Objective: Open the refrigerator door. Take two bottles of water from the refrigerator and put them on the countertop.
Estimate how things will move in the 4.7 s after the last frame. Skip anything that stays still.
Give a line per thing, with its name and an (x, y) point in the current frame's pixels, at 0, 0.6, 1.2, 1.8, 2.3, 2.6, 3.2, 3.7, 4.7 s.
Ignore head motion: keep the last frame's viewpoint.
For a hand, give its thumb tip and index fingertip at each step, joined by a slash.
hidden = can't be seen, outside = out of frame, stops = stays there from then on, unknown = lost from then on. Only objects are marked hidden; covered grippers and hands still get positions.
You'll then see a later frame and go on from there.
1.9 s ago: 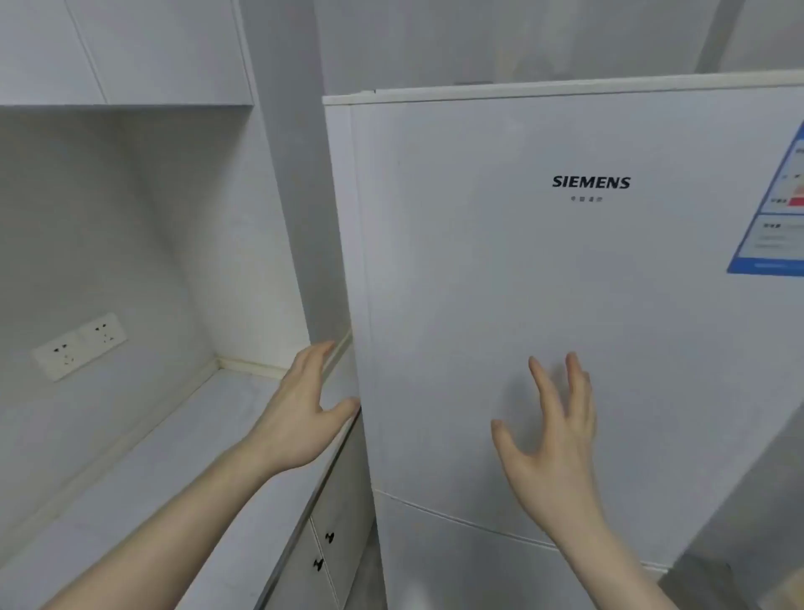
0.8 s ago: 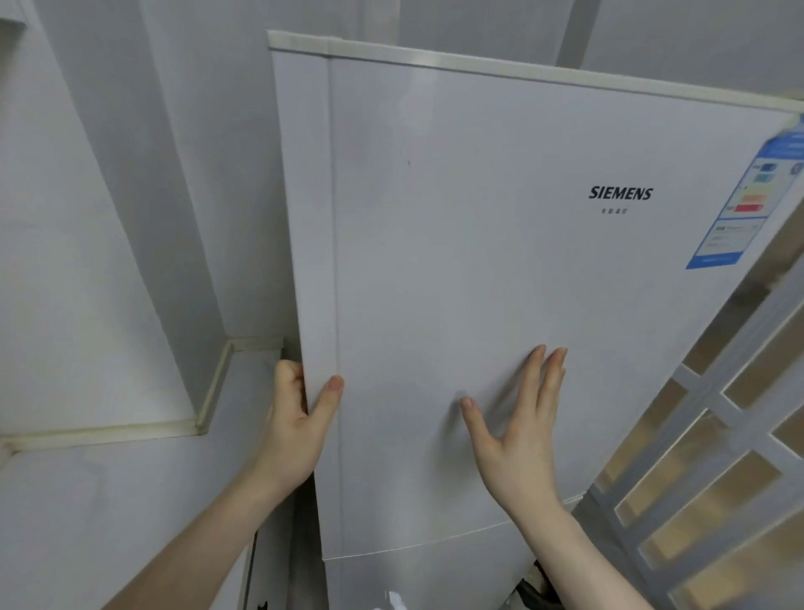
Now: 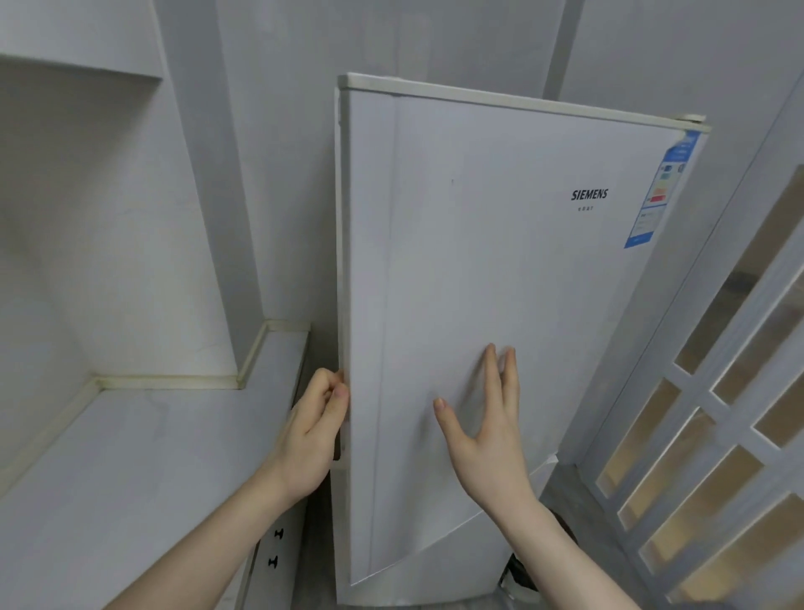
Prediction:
white upper refrigerator door: (490, 333) (577, 414) (765, 488) outside outside outside outside outside hidden
small bottle with dark blue cap and label: hidden (532, 522) (532, 522) (532, 522) (794, 488) (791, 463) outside (737, 538) hidden
small bottle with dark blue cap and label: hidden hidden (731, 575) (731, 575) outside outside outside (788, 502) hidden
left hand: (346, 388)/(348, 409) (490, 569)/(534, 575) (599, 582)/(644, 592) (674, 489)/(675, 428) (676, 445)/(672, 403) (690, 437)/(685, 425) (764, 460)/(747, 436) (724, 505)/(716, 481) unknown
right hand: (437, 398)/(492, 342) (565, 552)/(688, 432) outside outside outside outside outside outside unknown

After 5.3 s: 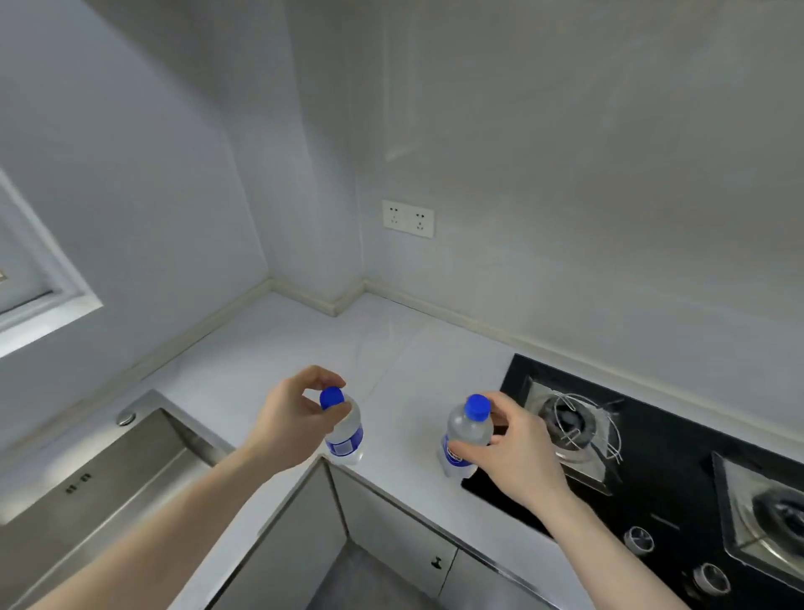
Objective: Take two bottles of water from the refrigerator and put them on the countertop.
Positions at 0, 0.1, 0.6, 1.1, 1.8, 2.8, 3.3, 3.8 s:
small bottle with dark blue cap and label: (342, 426) (323, 424) (222, 390) (172, 372) (154, 357) (144, 341) (144, 338) (121, 322)
small bottle with dark blue cap and label: (466, 438) (444, 425) (313, 373) (246, 349) (221, 329) (171, 324) (159, 320) (140, 307)
left hand: (344, 403)/(342, 387) (324, 397)/(322, 378) (223, 370)/(224, 361) (175, 362)/(179, 352) (144, 351)/(151, 345) (131, 340)/(140, 331) (137, 335)/(138, 328) (137, 351)/(133, 340)
right hand: (455, 449)/(465, 414) (435, 436)/(444, 404) (311, 388)/(322, 359) (253, 366)/(261, 341) (228, 347)/(227, 328) (176, 337)/(182, 323) (167, 331)/(168, 316) (198, 330)/(206, 315)

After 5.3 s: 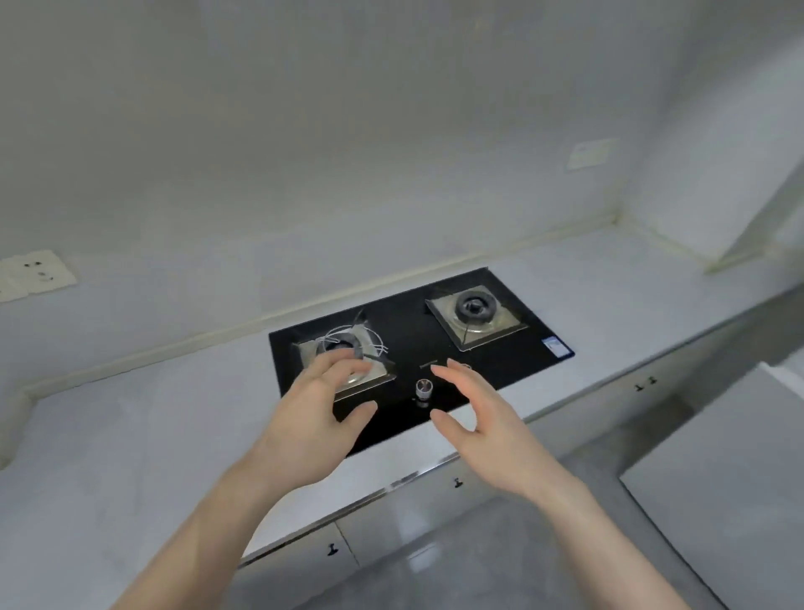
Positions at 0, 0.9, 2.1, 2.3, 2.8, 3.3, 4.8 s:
left hand: (369, 401)/(371, 364) (768, 365)/(798, 342) outside outside outside outside outside
right hand: (434, 410)/(431, 362) outside outside outside outside outside outside

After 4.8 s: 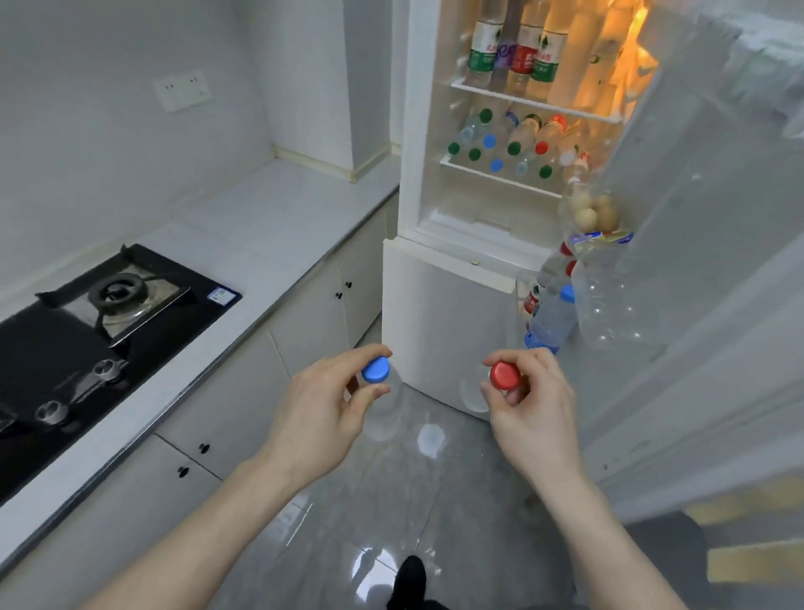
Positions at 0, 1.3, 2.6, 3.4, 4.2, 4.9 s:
tall unlabeled bottle with blue cap: (381, 401) outside hidden hidden hidden hidden
unlabeled bottle with red cap: (486, 386) outside hidden hidden hidden hidden
left hand: (381, 383)/(386, 354) outside unknown
right hand: (489, 385)/(483, 368) outside unknown

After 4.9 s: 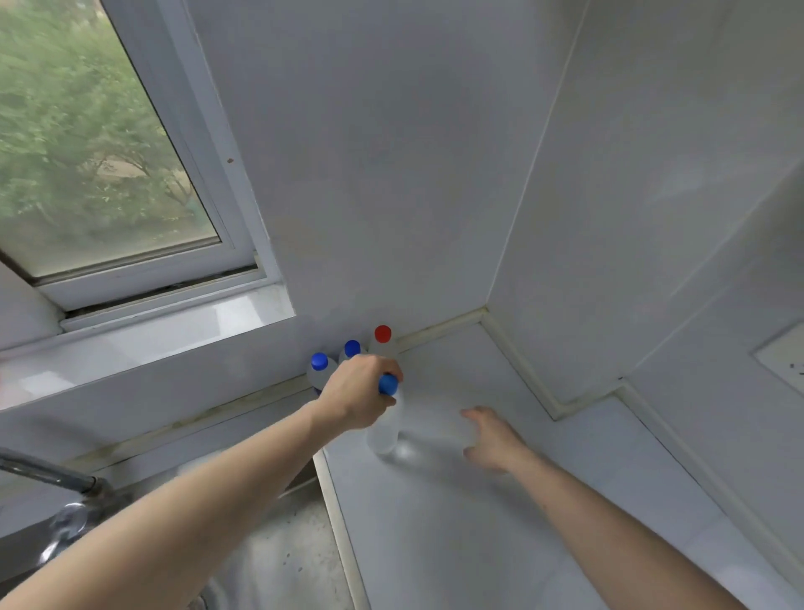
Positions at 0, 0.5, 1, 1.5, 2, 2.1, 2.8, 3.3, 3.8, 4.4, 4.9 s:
tall unlabeled bottle with blue cap: (386, 418) (432, 349) (414, 332) (417, 335) (413, 335) (413, 335) (413, 335) hidden hidden hidden hidden
left hand: (389, 396)/(397, 379) (422, 325)/(437, 317) (401, 310)/(416, 299) (410, 312)/(427, 303) (408, 388)/(421, 352) (408, 427)/(420, 390) outside outside unknown
right hand: (466, 451)/(468, 411) (489, 492)/(484, 440) (496, 518)/(482, 448) (490, 525)/(481, 449) (471, 506)/(486, 451) (466, 509)/(482, 455) outside unknown

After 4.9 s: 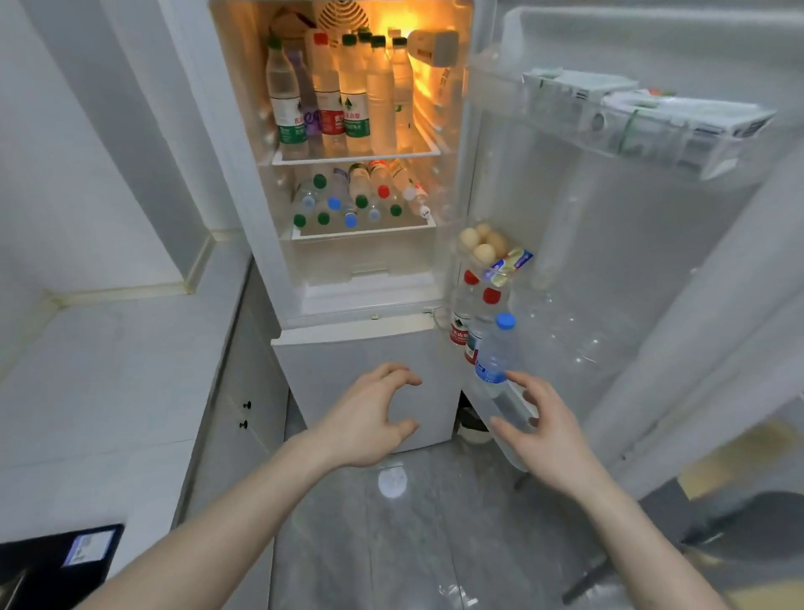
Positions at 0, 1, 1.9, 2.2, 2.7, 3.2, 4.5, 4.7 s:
bottle with red cap and red label: (481, 327) (481, 324) (443, 322) (355, 363) (196, 453) outside hidden hidden
bottle with light blue cap and blue label: (496, 352) (494, 358) (497, 374) (452, 370) (276, 424) (170, 551) hidden hidden
left hand: (416, 417)/(419, 375) (489, 304)/(489, 293) (424, 323)/(425, 300) (349, 355)/(348, 328) (187, 438)/(174, 408) outside unknown
right hand: (492, 419)/(502, 374) (480, 363)/(499, 345) (495, 387)/(500, 352) (438, 363)/(449, 332) (251, 417)/(260, 390) (139, 570)/(136, 528) unknown

